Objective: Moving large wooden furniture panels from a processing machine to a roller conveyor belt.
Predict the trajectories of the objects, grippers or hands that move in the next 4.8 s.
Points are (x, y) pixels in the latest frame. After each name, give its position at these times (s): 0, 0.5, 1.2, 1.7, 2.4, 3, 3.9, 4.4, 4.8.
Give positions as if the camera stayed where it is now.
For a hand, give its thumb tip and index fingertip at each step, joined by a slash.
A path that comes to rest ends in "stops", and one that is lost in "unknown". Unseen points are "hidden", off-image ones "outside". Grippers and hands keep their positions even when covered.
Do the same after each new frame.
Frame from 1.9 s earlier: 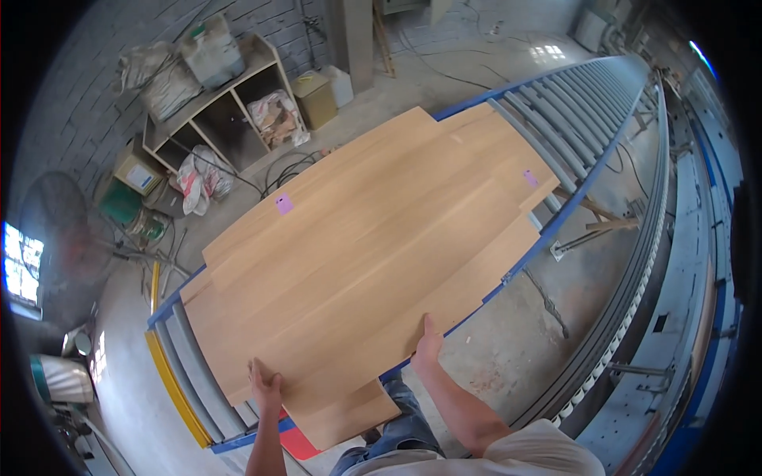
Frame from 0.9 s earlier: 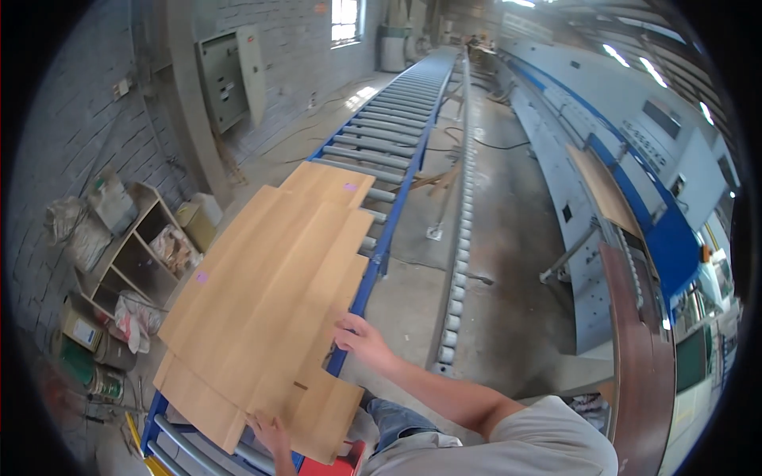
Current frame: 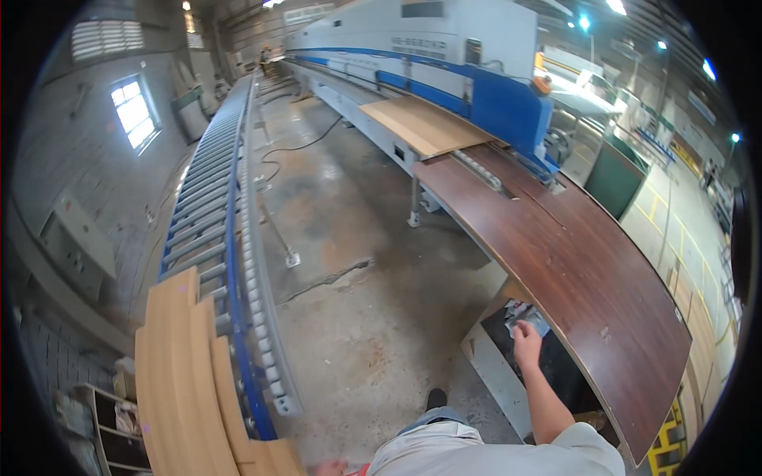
wide light wood panel with purple sticker: (423, 124) (423, 124) (423, 124) (423, 124) (423, 124) (423, 124) (423, 124) (540, 226) (540, 217)
left hand: (343, 462)/(342, 463) (278, 356)/(255, 336) (276, 354)/(255, 333) (279, 355)/(256, 334) (280, 354)/(257, 335) (279, 354)/(257, 334) (269, 349)/(248, 340) (411, 220)/(403, 207) (449, 166)/(435, 170)
right hand: (514, 329)/(517, 324) (544, 317)/(559, 301) (551, 312)/(563, 302) (553, 311)/(564, 301) (557, 309)/(570, 300) (571, 308)/(584, 302) (600, 320)/(609, 320) (600, 310)/(610, 315) (592, 309)/(603, 319)

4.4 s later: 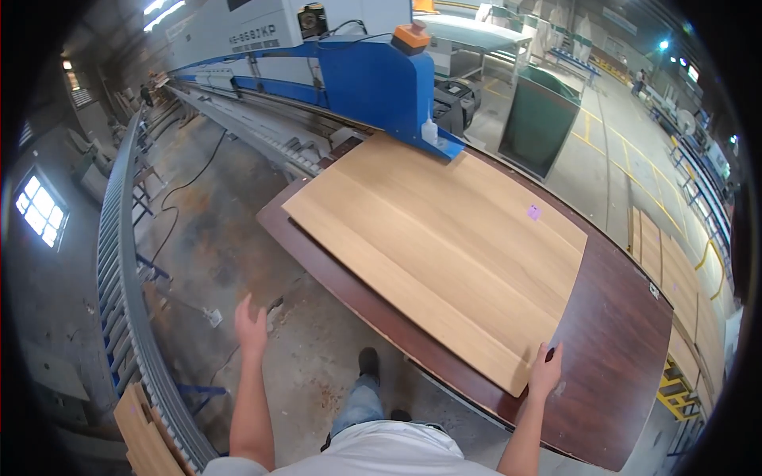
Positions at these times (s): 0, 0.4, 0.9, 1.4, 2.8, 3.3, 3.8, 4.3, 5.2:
wide light wood panel with purple sticker: (441, 244) (438, 239) (442, 268) (439, 305) outside outside outside outside outside
stack of light wood panels: (145, 428) (145, 428) (145, 428) (145, 428) (145, 428) (145, 428) (145, 428) (145, 428) outside
left hand: (262, 311)/(249, 296) (301, 194)/(288, 203) (289, 223)/(290, 234) (260, 316)/(262, 328) outside outside outside outside outside
right hand: (546, 346)/(561, 342) (533, 348)/(552, 351) (529, 408)/(538, 411) (514, 411)/(506, 394) outside outside/(154, 474) (175, 475)/(176, 468) (199, 472)/(209, 467) (192, 443)/(176, 423)

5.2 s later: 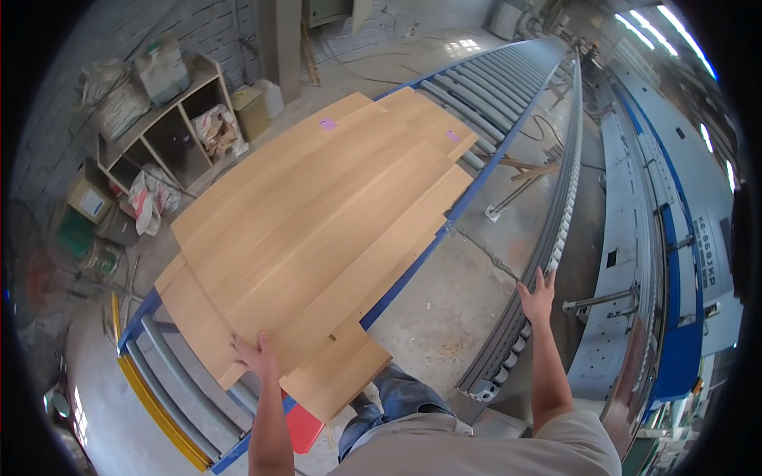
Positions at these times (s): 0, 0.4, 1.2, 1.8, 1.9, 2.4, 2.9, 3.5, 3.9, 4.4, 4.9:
wide light wood panel with purple sticker: (310, 226) (326, 197) (371, 157) (407, 130) (419, 129) (449, 117) (462, 105) (473, 95) (477, 90) (487, 80) (484, 70)
stack of light wood panels: (345, 262) (358, 245) (389, 210) (421, 180) (433, 173) (454, 153) (466, 138) (477, 123) (486, 115) (497, 102) (492, 92)
left hand: (262, 335)/(233, 334) (280, 302)/(249, 305) (331, 234)/(299, 241) (367, 207)/(345, 203) (379, 199)/(358, 196) (416, 175)/(391, 170) (435, 152)/(412, 148) (455, 130)/(436, 125) (462, 120)/(445, 117) (479, 108)/(466, 105) (478, 96)/(468, 98)
right hand: (521, 285)/(541, 267) (524, 289)/(537, 274) (517, 288)/(528, 274) (533, 307)/(535, 285) (551, 302)/(552, 283) (562, 270)/(560, 264) (582, 310)/(579, 312) (597, 241)/(594, 242) (583, 135)/(583, 127) (588, 203)/(586, 204) (605, 190)/(604, 194)

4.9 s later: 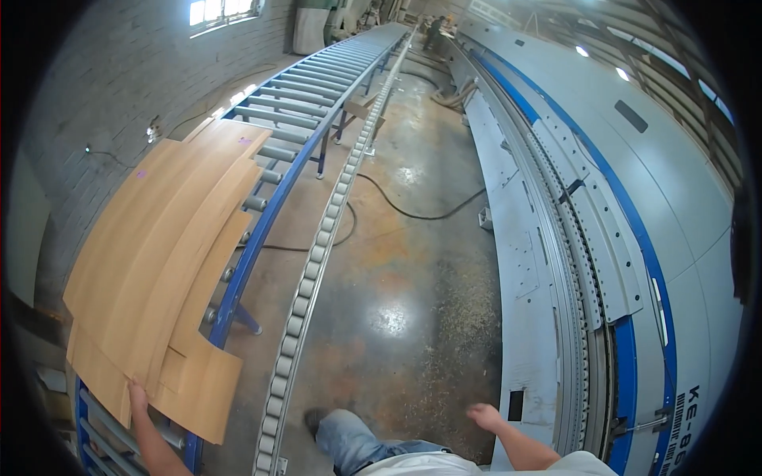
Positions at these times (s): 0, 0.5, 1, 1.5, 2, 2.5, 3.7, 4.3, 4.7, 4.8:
wide light wood panel with purple sticker: (145, 256) (187, 210) (213, 167) (238, 132) (267, 115) (291, 95) (327, 67) (347, 54) (353, 52) (353, 49)
stack of light wood panels: (179, 286) (215, 239) (237, 193) (258, 156) (286, 136) (307, 114) (339, 82) (356, 68) (363, 64) (362, 61)
left hand: (133, 373)/(130, 375) (165, 322)/(161, 325) (187, 255)/(180, 263) (212, 198)/(206, 208) (248, 162)/(239, 172) (279, 126)/(269, 133) (321, 82)/(312, 85) (344, 69)/(337, 71) (352, 63)/(346, 65) (353, 61)/(347, 63)
right hand: (467, 414)/(468, 411) (406, 290)/(404, 282) (468, 321)/(469, 325) (483, 206)/(483, 208) (451, 150)/(452, 153) (470, 174)/(470, 178) (463, 103)/(464, 105) (464, 114)/(462, 115) (451, 78)/(452, 80) (448, 75)/(448, 77)

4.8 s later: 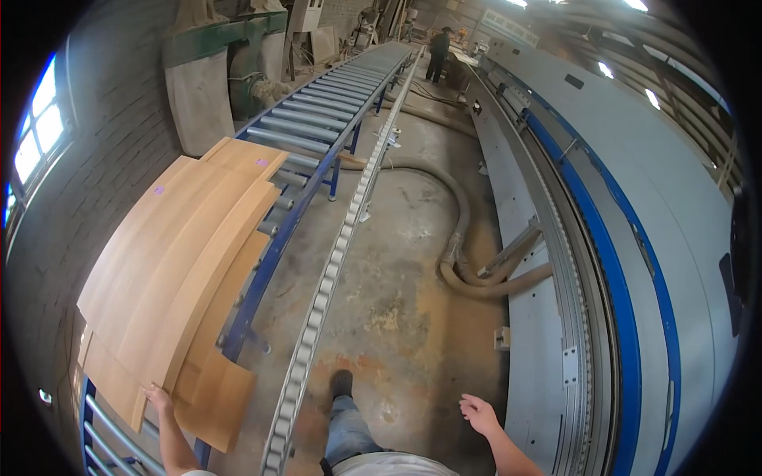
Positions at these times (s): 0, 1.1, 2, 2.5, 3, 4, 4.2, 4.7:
wide light wood panel with purple sticker: (161, 268) (263, 141) (321, 98) (335, 88) (349, 75) (369, 63) (371, 61) (380, 58)
stack of light wood panels: (196, 303) (277, 170) (332, 118) (344, 106) (358, 88) (374, 73) (377, 72) (385, 67)
left hand: (149, 379)/(141, 385) (242, 215)/(233, 215) (310, 130)/(302, 137) (328, 115)/(323, 122) (347, 95)/(341, 99) (369, 78)/(365, 79) (372, 76)/(369, 78) (381, 68)/(378, 71)
right hand: (465, 407)/(465, 398) (486, 226)/(484, 227) (476, 195)/(476, 200) (471, 131)/(471, 133) (460, 138)/(461, 143) (451, 100)/(451, 103) (452, 96)/(452, 99) (456, 95)/(457, 98)

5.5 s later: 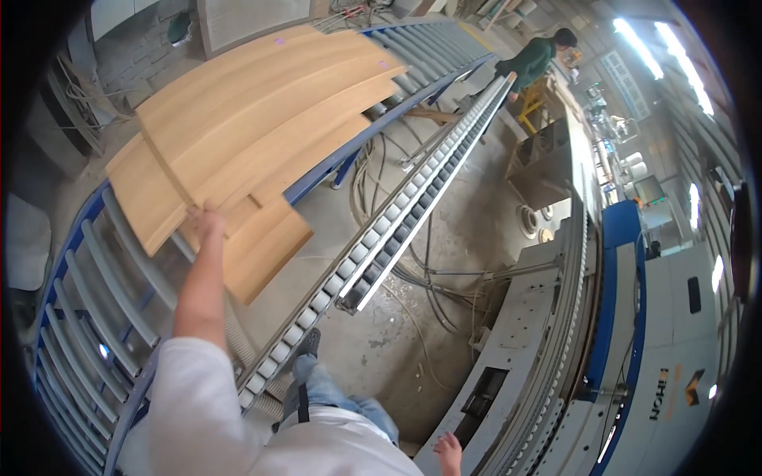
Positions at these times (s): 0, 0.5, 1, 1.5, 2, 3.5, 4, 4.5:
wide light wood panel with purple sticker: (256, 113) (314, 67) (363, 52) (438, 27) stops
stack of light wood panels: (262, 161) (314, 105) (365, 84) (432, 43) stops
left hand: (212, 199)/(190, 205) (277, 128)/(254, 133) (337, 102)/(318, 102) (357, 179)/(346, 179) (357, 231)/(353, 235) (419, 175)/(403, 163) (411, 168)/(394, 152) (406, 160)/(390, 148)
right hand: (435, 442)/(439, 432) (459, 402)/(459, 399) (477, 377)/(475, 377) (478, 357)/(475, 356) (474, 344)/(470, 345) (456, 337)/(452, 334) (449, 335)/(445, 334) (448, 348)/(445, 345)

